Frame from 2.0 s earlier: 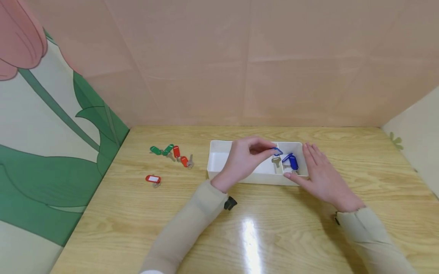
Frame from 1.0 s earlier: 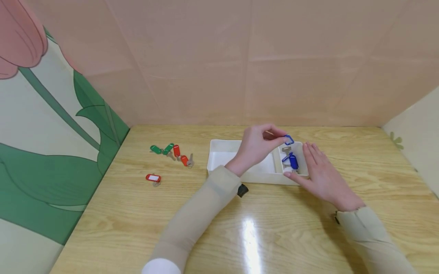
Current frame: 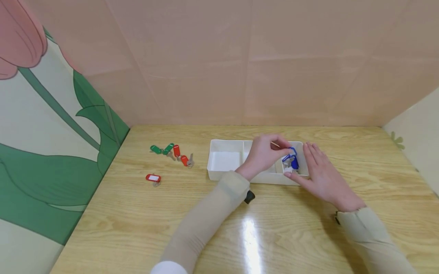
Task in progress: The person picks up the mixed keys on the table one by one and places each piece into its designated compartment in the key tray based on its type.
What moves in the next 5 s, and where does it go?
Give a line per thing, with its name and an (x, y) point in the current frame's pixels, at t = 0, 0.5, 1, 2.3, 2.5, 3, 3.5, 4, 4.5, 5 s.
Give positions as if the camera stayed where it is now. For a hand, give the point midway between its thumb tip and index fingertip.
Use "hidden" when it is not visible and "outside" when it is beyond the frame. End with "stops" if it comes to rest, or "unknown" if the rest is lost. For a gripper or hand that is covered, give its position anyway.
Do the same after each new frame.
key with blue tag: (292, 155) (287, 164) stops
left hand: (300, 149) (303, 142) (302, 141) (291, 141) (288, 141) (281, 142) (273, 141) (263, 144) (251, 146) (237, 147)

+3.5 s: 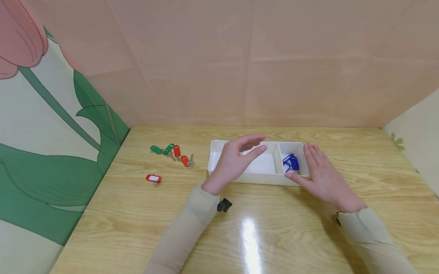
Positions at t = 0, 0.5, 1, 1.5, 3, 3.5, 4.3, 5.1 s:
left hand: (274, 142) (264, 145) (252, 146) (238, 148) (203, 152) (191, 153) (170, 155) (158, 160)

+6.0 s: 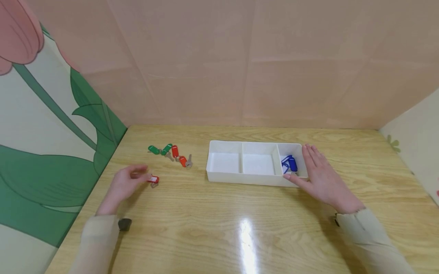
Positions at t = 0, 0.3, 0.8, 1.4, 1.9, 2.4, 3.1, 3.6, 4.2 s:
key with red tag and white label: (153, 180) (153, 181) (155, 181) (157, 180) (156, 177) (158, 174) (158, 172) (159, 171) (164, 167)
left hand: (156, 171) (158, 177) (160, 182) (161, 178) (161, 171) (162, 167) (163, 166) (164, 164) (168, 161)

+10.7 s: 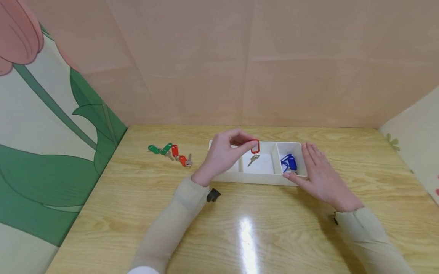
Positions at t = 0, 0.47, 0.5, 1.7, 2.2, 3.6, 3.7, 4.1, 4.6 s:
key with red tag and white label: (255, 150) (257, 142) (258, 141) (256, 148) (254, 153) stops
left hand: (265, 143) (268, 134) (268, 133) (268, 139) (267, 134) (261, 132) (260, 132) (255, 133) (245, 132)

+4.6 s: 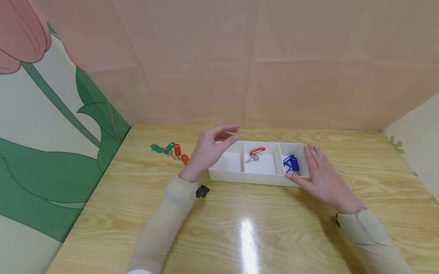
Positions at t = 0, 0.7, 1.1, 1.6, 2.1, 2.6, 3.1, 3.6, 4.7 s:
left hand: (248, 132) (231, 133) (222, 135) (212, 138) (205, 142) (200, 142) (195, 144) (194, 146) (195, 154)

